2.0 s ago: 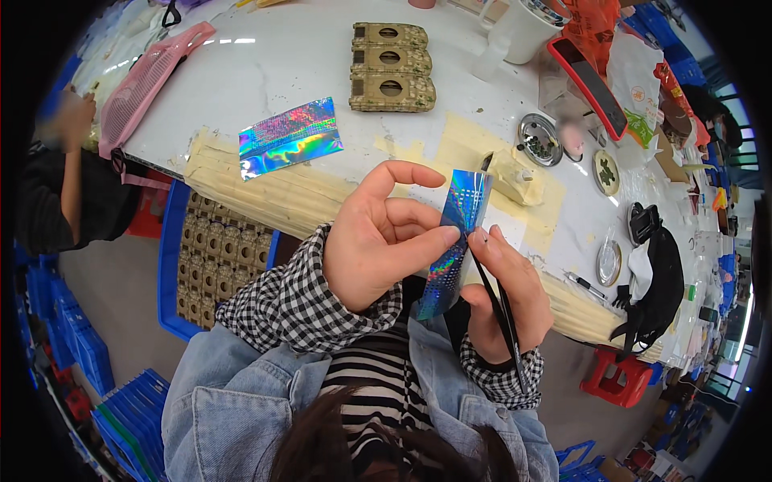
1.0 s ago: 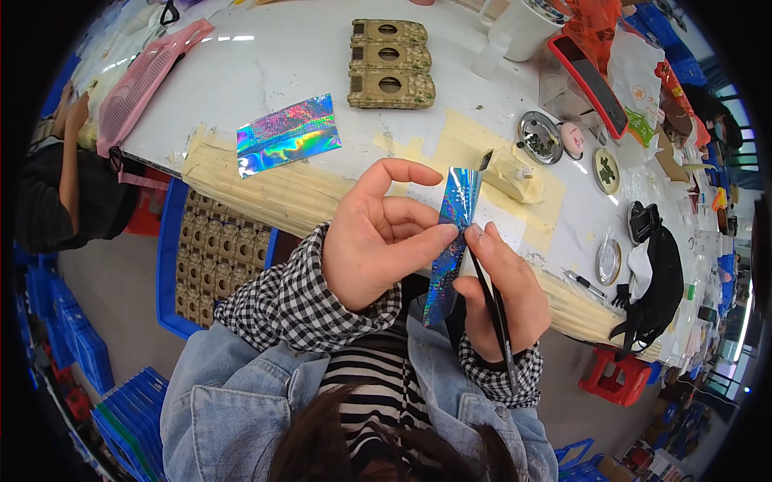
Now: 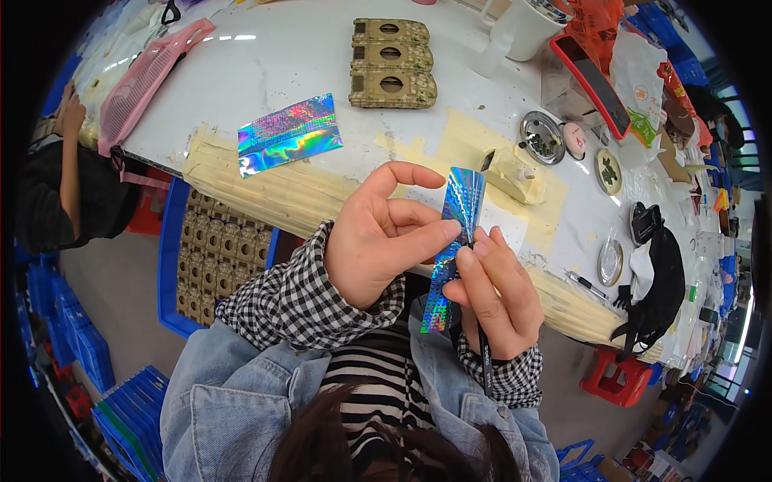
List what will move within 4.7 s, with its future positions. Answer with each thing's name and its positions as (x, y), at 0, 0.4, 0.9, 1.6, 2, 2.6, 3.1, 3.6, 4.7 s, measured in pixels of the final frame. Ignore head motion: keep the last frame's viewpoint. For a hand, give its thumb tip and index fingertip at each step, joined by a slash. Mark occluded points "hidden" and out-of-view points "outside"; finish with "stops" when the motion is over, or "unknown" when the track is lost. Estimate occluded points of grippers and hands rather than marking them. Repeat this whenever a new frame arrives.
large holographic sticker sheet: (452, 246) (452, 245) (452, 247) (451, 248) (460, 246) (464, 237) (455, 243) (452, 244) (465, 192)
black tweezers: (481, 328) (478, 327) (479, 327) (480, 328) (486, 328) (484, 326) (482, 327) (484, 326) (565, 280)
left hand: (446, 229)/(434, 185) (445, 231)/(434, 183) (446, 232)/(433, 185) (446, 232)/(432, 188) (446, 232)/(432, 185) (443, 235)/(429, 180) (443, 230)/(426, 178) (439, 230)/(423, 178) (442, 257)/(459, 209)
right hand: (440, 286)/(459, 254) (441, 280)/(458, 251) (441, 284)/(456, 252) (439, 287)/(457, 256) (442, 291)/(466, 257) (439, 291)/(461, 258) (436, 290)/(456, 255) (438, 288)/(456, 253) (537, 219)/(564, 231)

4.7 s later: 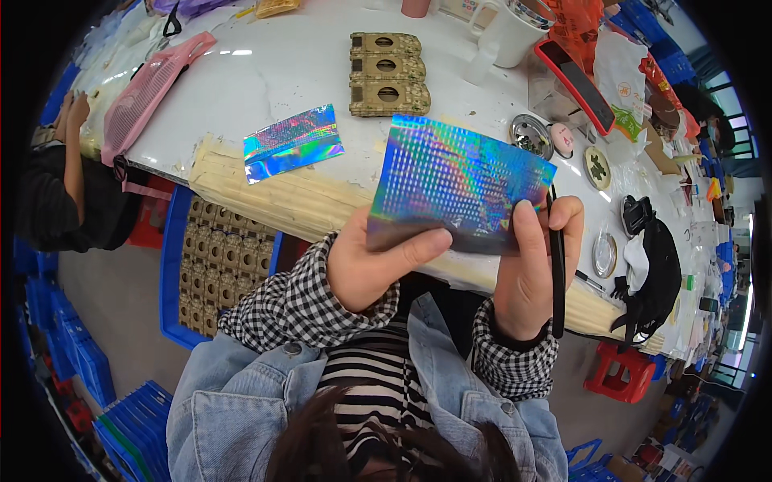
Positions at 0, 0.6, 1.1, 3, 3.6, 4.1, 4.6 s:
large holographic sticker sheet: (458, 187) (450, 190) (443, 170) (446, 176) (439, 174) stops
black tweezers: (557, 263) (545, 260) (538, 293) (493, 303) (480, 300) (478, 310) (482, 314)
left hand: (440, 248)/(454, 203) (445, 230)/(442, 185) (438, 217)/(438, 188) (448, 233)/(445, 179) (448, 229)/(443, 184) unknown
right hand: (526, 208)/(553, 218) (506, 215)/(544, 227) (519, 326)/(554, 244) (443, 289)/(468, 255) (440, 274)/(465, 244) (449, 268)/(460, 236) (449, 269)/(461, 241)

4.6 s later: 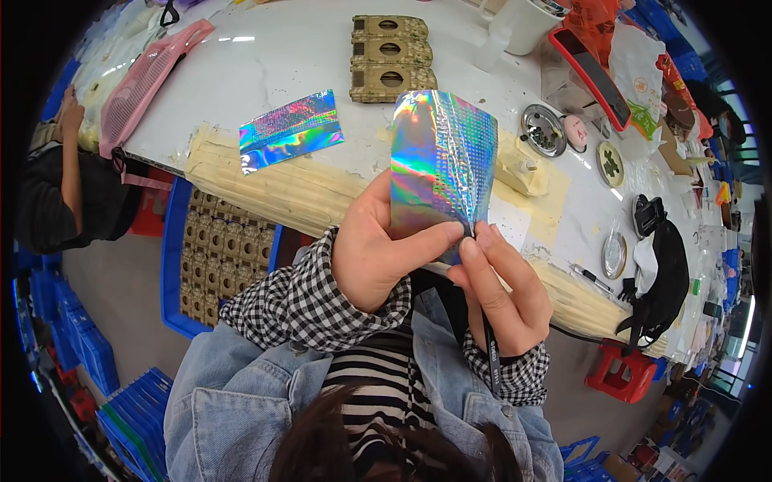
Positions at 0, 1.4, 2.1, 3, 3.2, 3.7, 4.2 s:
large holographic sticker sheet: (444, 169) (369, 126) (451, 166) (444, 169) (443, 170) stops
black tweezers: (486, 319) (500, 283) (506, 314) (518, 289) stops
left hand: (452, 230)/(450, 179) (354, 163)/(354, 122) (442, 220)/(446, 182) (450, 228)/(448, 180) stops
right hand: (454, 268)/(468, 241) (470, 249)/(482, 232) (449, 286)/(479, 245) (469, 277)/(489, 225) (467, 275)/(487, 224) (469, 267)/(488, 222) (469, 265)/(487, 224)

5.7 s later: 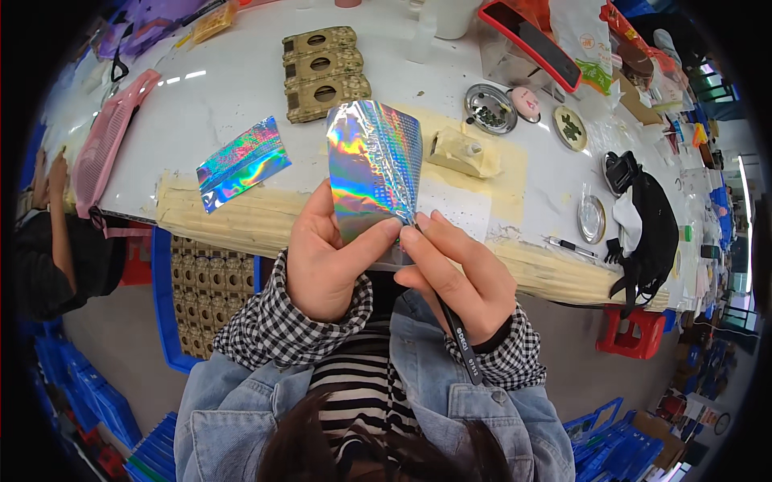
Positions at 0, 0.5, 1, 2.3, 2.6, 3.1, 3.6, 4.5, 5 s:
large holographic sticker sheet: (375, 172) (379, 173) (380, 173) (339, 154) (347, 158) (394, 168) (390, 172) (378, 174) (376, 175)
black tweezers: (449, 313) (444, 310) (447, 310) (461, 286) (493, 275) (462, 294) (461, 295) (467, 287) (468, 286)
left hand: (390, 223)/(380, 179) (395, 224)/(383, 177) (396, 226)/(383, 176) (327, 192)/(311, 149) (338, 197)/(322, 152) (386, 220)/(366, 171) (393, 227)/(375, 176) stops
right hand: (399, 275)/(407, 234) (400, 274)/(405, 236) (402, 275)/(407, 238) (436, 256)/(444, 237) (452, 254)/(465, 231) (407, 281)/(417, 241) (407, 276)/(415, 238) (410, 265)/(415, 230) (409, 263)/(414, 229)

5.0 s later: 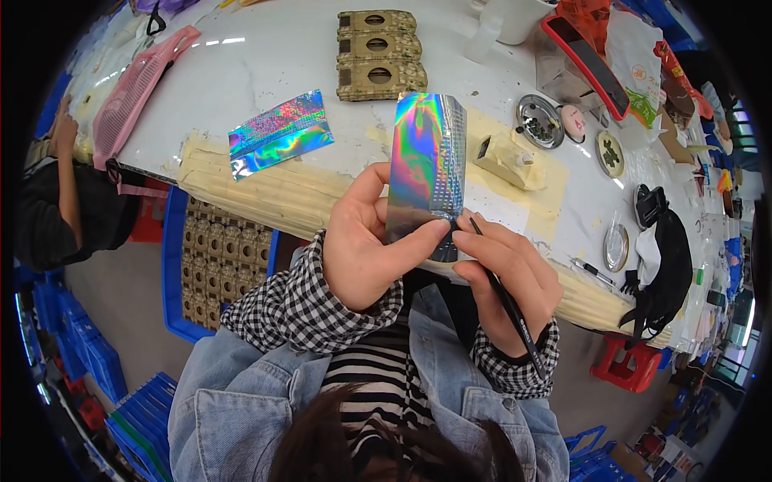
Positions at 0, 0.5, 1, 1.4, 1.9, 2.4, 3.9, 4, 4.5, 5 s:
large holographic sticker sheet: (431, 170) (437, 166) (436, 167) (436, 169) (412, 154) (388, 142) (442, 172) (438, 171) (428, 170) (422, 171)
black tweezers: (507, 299) (481, 309) (474, 312) (478, 317) (507, 302) (493, 286) (492, 297) stops
left hand: (436, 226)/(422, 173) (440, 223)/(432, 170) (440, 223)/(433, 173) (442, 224)/(435, 176) (403, 196)/(394, 149) (375, 182)/(366, 137) (436, 222)/(425, 169) stops
right hand: (450, 266)/(463, 233) (440, 266)/(450, 234) (435, 270)/(439, 241) (436, 274)/(438, 246) (468, 272)/(478, 243) (472, 255)/(475, 226) (451, 264)/(473, 239) (452, 264)/(473, 239) (453, 259)/(474, 236) (454, 254)/(473, 232)

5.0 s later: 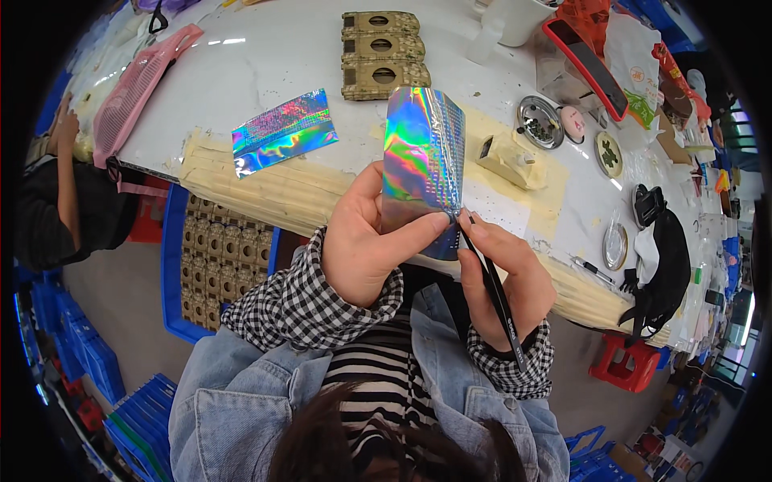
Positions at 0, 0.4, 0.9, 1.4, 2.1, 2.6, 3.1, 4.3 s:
large holographic sticker sheet: (426, 169) (429, 167) (431, 168) (430, 169) (432, 169) (393, 142) (394, 144) (438, 172)
black tweezers: (496, 290) (481, 296) (477, 307) (477, 307) (520, 302) (516, 277) (514, 272) (498, 298)
right hand: (457, 251)/(477, 229) (445, 254)/(468, 229) (440, 264)/(456, 237) (438, 267)/(453, 238) (475, 271)/(496, 243) (492, 246)/(504, 229) (492, 247)/(506, 230) (450, 275)/(476, 232)

